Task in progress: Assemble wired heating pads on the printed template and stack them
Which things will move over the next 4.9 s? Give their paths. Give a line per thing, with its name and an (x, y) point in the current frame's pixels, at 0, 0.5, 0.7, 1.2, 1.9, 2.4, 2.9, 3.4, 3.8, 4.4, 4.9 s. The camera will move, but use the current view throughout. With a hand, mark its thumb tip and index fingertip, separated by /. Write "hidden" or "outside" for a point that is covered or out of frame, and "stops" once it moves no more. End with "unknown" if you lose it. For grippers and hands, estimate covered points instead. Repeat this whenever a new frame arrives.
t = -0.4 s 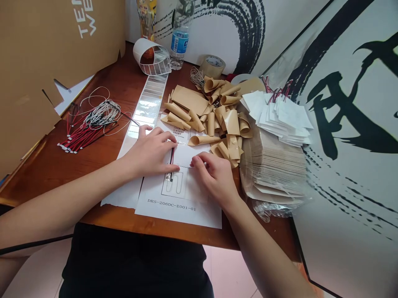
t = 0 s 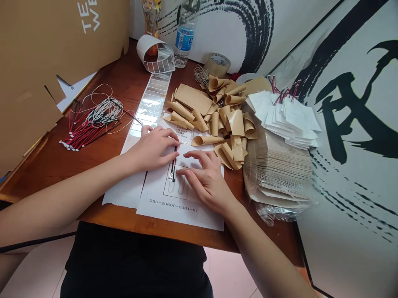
left hand: (179, 153)/(179, 150) (176, 151)/(179, 150) (176, 150)/(179, 150) (180, 175)/(182, 145) (177, 157)/(181, 146) (175, 151)/(177, 154) (172, 167)/(176, 166) (174, 166)/(179, 164) (173, 166)/(179, 163) (177, 165)/(181, 165) (173, 168)/(177, 166)
right hand: (185, 170)/(178, 180) (184, 170)/(174, 176) (185, 170)/(176, 176) (198, 161)/(202, 173) (203, 158)/(196, 161) (168, 202)/(171, 174) (170, 200)/(169, 173) (169, 196)/(168, 172) (170, 195)/(168, 174) (172, 196)/(171, 171) (172, 195)/(171, 193)

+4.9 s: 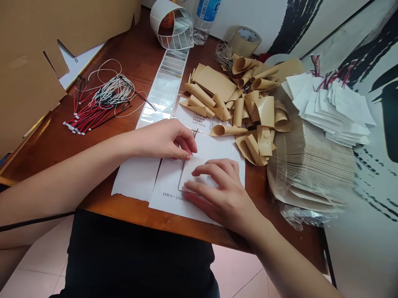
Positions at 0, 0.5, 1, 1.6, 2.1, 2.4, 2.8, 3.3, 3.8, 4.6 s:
white heating pad with red and black leads: (193, 175) (192, 174) (192, 172) (194, 173) (193, 172) (192, 177) (201, 179) (195, 175) stops
left hand: (190, 158)/(194, 156) (189, 158)/(194, 157) (188, 157)/(193, 156) (187, 162)/(194, 143) (189, 156)/(193, 145) (196, 167)/(196, 172) (200, 174)/(207, 168) (223, 183)/(234, 162) (234, 183)/(246, 162) (234, 188)/(248, 161)
right hand: (188, 188)/(187, 186) (191, 189)/(184, 190) (188, 188)/(181, 188) (187, 189)/(182, 190) (198, 180)/(191, 186) (211, 167)/(215, 188) (232, 158)/(227, 182) (285, 153)/(237, 157) (302, 162)/(247, 149) (294, 169)/(246, 151)

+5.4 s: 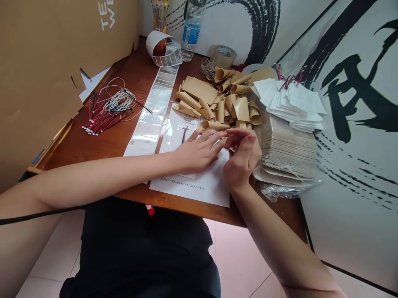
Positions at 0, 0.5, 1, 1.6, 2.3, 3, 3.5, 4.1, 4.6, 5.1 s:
white heating pad with red and black leads: (186, 169) (186, 164) (186, 162) (186, 162) (186, 163) (186, 163) (187, 163) (188, 162) (195, 155) (197, 148)
left hand: (217, 155)/(226, 142) (221, 158)/(226, 142) (191, 123)/(191, 119) (190, 144)/(186, 145) (187, 152)/(184, 152) (189, 150)/(185, 152) (190, 149)/(186, 152) (193, 159)/(189, 151) (196, 160)/(189, 158) (201, 153)/(193, 152)
right hand: (254, 136)/(227, 133) (263, 126)/(236, 128) (203, 136)/(203, 142) (204, 136)/(201, 141) (197, 147)/(192, 143) (189, 151)/(189, 151) (191, 150)/(192, 155) (191, 149)/(192, 156) (202, 139)/(201, 146) (198, 147)/(193, 145)

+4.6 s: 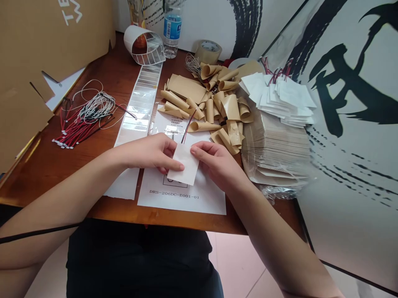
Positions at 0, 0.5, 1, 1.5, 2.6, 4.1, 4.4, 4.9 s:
white heating pad with red and black leads: (184, 165) (185, 158) (186, 155) (181, 150) hidden hidden hidden hidden
heating wire with red leads: hidden hidden hidden hidden hidden (75, 129) (77, 136) (71, 149)
left hand: (185, 170)/(178, 168) (190, 165)/(182, 161) (190, 157)/(177, 152) (187, 140)/(176, 140) (178, 136)/(176, 140) (60, 155)/(63, 157) (54, 163)/(60, 166) (29, 178)/(32, 184)
right hand: (190, 147)/(191, 153) (187, 157)/(182, 153) (185, 157)/(181, 153) (177, 156)/(179, 158) unknown

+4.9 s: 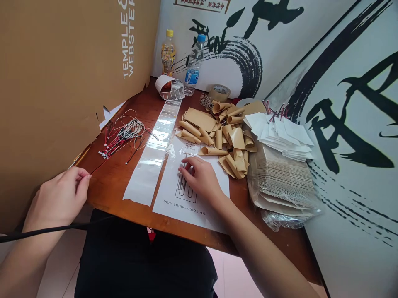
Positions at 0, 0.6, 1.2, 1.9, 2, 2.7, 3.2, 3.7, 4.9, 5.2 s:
heating wire with red leads: (113, 157) (118, 160) (158, 154) (154, 142) (152, 142) (156, 140) (157, 142) (161, 137) (167, 149) (188, 160)
left hand: (86, 175)/(84, 180) (87, 178)/(87, 180) (150, 166)/(148, 169) (131, 149)/(130, 151) (133, 150)/(132, 145) (137, 147)/(133, 139) (132, 142)/(131, 137) (131, 142)/(133, 134) (140, 138)/(144, 132) (191, 155)/(185, 158)
right hand: (182, 168)/(180, 165) (182, 166)/(181, 167) (166, 166)/(169, 162) (145, 149)/(150, 150) (144, 147)/(148, 148) (148, 148)/(153, 147) (151, 158)/(153, 152) (156, 146)/(158, 142) (173, 169)/(175, 173) (185, 170)/(184, 172)

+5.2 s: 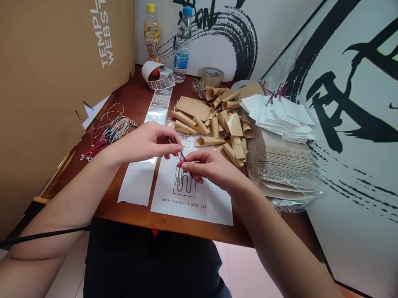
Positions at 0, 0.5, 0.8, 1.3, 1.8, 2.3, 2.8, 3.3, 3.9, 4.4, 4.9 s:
heating wire with red leads: (182, 155) (199, 140) (199, 142) (197, 149) (203, 161) (238, 171) (242, 163) (187, 156) (147, 129) (146, 128) (141, 127)
adhesive sheet with brown paper backing: (193, 108) (193, 108) (193, 108) (193, 108) (193, 108) (193, 108) (193, 108) (193, 108) (186, 105) (186, 105) (184, 108)
left hand: (185, 149)/(179, 153) (177, 152)/(175, 147) (179, 155)/(175, 149) (180, 149)/(175, 154) (177, 168)/(184, 172) (179, 136)/(179, 138) (167, 124)/(167, 126) (177, 128)/(177, 140) (150, 132)/(149, 136) (150, 131)/(150, 132) (153, 117)/(149, 121)
right hand: (179, 166)/(179, 167) (207, 144)/(206, 143) (214, 137)/(216, 138) (211, 141)/(210, 141) (214, 141)/(213, 143) (218, 138)/(219, 141) (226, 128)/(226, 137) (201, 132)/(205, 137) (192, 115)/(193, 108) (192, 118)/(191, 120) (203, 98)/(193, 101)

